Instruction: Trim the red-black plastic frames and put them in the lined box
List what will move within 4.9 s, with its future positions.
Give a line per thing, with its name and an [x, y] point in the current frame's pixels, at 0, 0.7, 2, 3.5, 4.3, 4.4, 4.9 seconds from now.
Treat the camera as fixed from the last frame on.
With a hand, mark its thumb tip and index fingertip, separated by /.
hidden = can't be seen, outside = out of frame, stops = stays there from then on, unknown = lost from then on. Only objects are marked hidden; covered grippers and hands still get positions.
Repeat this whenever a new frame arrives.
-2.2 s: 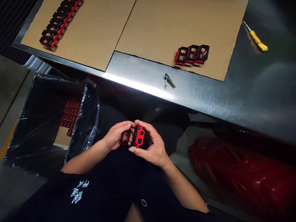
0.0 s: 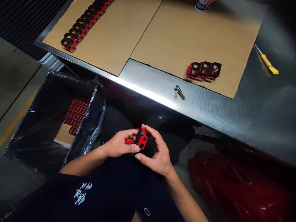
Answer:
red-black plastic frame: [141, 140] [143, 143] [140, 140] [143, 144] [147, 145] [148, 146] [150, 142]
left hand: [141, 149]/[145, 137] [137, 145]/[146, 134] [142, 153]/[143, 125] [141, 154]/[149, 131] [141, 148]/[146, 135] [140, 148]/[147, 137] [143, 160]/[148, 128]
right hand: [136, 152]/[145, 128] [150, 148]/[142, 150] [137, 149]/[136, 151] [148, 144]/[144, 142] [145, 151]/[147, 149] [147, 151]/[147, 147] [156, 140]/[150, 138]

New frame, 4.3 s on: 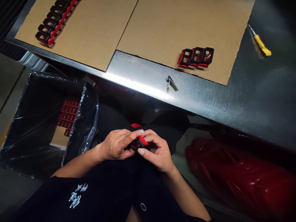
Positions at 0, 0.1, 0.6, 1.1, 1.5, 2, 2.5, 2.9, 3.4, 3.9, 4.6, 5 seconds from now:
red-black plastic frame: [140, 142] [141, 143] [143, 139] [138, 142] [138, 146] [130, 147] [134, 152] [134, 153] [130, 145] [133, 148] [139, 153] [138, 152]
red-black plastic frame: [125, 144] [125, 144] [125, 145] [125, 142] [128, 147] [121, 147] [121, 146] [121, 146] [121, 145] [122, 149] [127, 153] [126, 152]
metal nail clipper: [172, 83] [172, 83] [172, 83] [172, 83] [172, 83] [172, 83] [172, 83] [172, 83] [172, 83] [163, 118] [147, 160] [147, 159]
left hand: [135, 146]/[137, 134] [135, 146]/[137, 136] [138, 158]/[139, 125] [136, 153]/[141, 129] [136, 156]/[144, 132] [133, 163]/[129, 133] [137, 157]/[135, 142] [136, 161]/[134, 142] [132, 162]/[131, 130] [133, 160]/[134, 130] [137, 162]/[143, 136] [137, 163]/[143, 135]
right hand: [138, 148]/[140, 146] [140, 148]/[141, 145] [149, 136]/[144, 134] [143, 136]/[139, 138] [138, 137]/[143, 147] [136, 144]/[134, 145] [136, 148]/[135, 150] [136, 148]/[133, 151] [170, 95]/[182, 86] [165, 122]/[166, 115] [146, 167]/[141, 166] [145, 165]/[141, 166]

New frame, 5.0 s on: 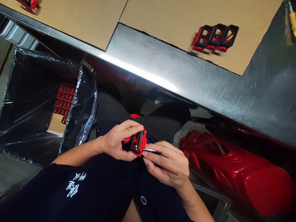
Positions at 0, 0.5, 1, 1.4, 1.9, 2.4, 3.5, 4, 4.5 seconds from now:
red-black plastic frame: [139, 142] [138, 143] [137, 142] [135, 142] [125, 136] [126, 136] [133, 143] stops
red-black plastic frame: [127, 142] [125, 143] [124, 142] [124, 139] [115, 139] [115, 140] hidden hidden hidden
metal nail clipper: [148, 150] [147, 151] [146, 151] [145, 145] [183, 87] [193, 70] stops
left hand: [137, 153]/[146, 126] [137, 155]/[145, 127] [135, 160]/[144, 126] [134, 157]/[141, 128] [130, 155]/[124, 125] [131, 149]/[122, 131] [132, 148]/[134, 143] stops
right hand: [145, 156]/[142, 156] [144, 156]/[141, 156] [144, 157]/[142, 155] [147, 151]/[143, 151] [177, 94]/[181, 94] [165, 108]/[165, 103] [134, 138]/[133, 147] stops

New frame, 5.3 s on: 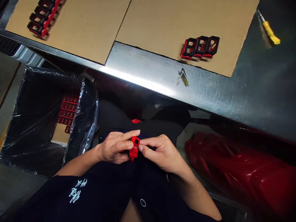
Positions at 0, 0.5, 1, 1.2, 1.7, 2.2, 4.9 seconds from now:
red-black plastic frame: [134, 149] [135, 150] [134, 149] [133, 146] [132, 141] [131, 139] [48, 128]
red-black plastic frame: hidden hidden hidden [121, 148] [122, 142] [122, 141] hidden
left hand: [135, 155]/[134, 144] [135, 156]/[135, 146] [135, 157]/[134, 143] [136, 159]/[133, 138] [137, 159]/[128, 133] [136, 157]/[131, 123] [54, 128]/[55, 128]
right hand: [138, 147]/[135, 154] [138, 146]/[137, 156] [140, 146]/[135, 153] [143, 140]/[136, 139] [136, 143]/[141, 152] [133, 151]/[131, 150] unknown

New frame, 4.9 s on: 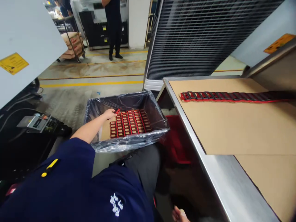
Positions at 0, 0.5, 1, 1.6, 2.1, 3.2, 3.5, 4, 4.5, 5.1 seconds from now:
red-black plastic frame: [117, 112] [112, 118] [114, 120] hidden hidden hidden hidden hidden hidden hidden
red-black plastic frame: hidden hidden hidden [178, 202] outside outside outside outside outside outside
left hand: [119, 115]/[118, 115] [113, 119]/[110, 118] [117, 116]/[115, 116] [189, 196]/[189, 191] outside outside outside outside [185, 221]/outside outside

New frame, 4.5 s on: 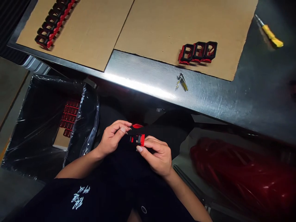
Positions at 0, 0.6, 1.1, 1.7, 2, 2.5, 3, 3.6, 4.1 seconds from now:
red-black plastic frame: [137, 140] [134, 140] [133, 140] [134, 140] [134, 138] [129, 131] [128, 131] [133, 138] [135, 139]
left hand: [126, 130]/[131, 128] [141, 156]/[136, 126] [138, 154]/[135, 125] [134, 151]/[135, 125] [135, 150]/[136, 124] [121, 133]/[134, 124] [119, 126]/[136, 130] [137, 154]/[133, 129] [134, 145]/[137, 124]
right hand: [138, 146]/[135, 147] [136, 146]/[130, 148] [135, 147]/[130, 150] [134, 147]/[129, 147] [135, 145]/[130, 145] [138, 143]/[135, 139] [138, 142]/[136, 137] [141, 140]/[136, 137] [140, 142]/[136, 139]

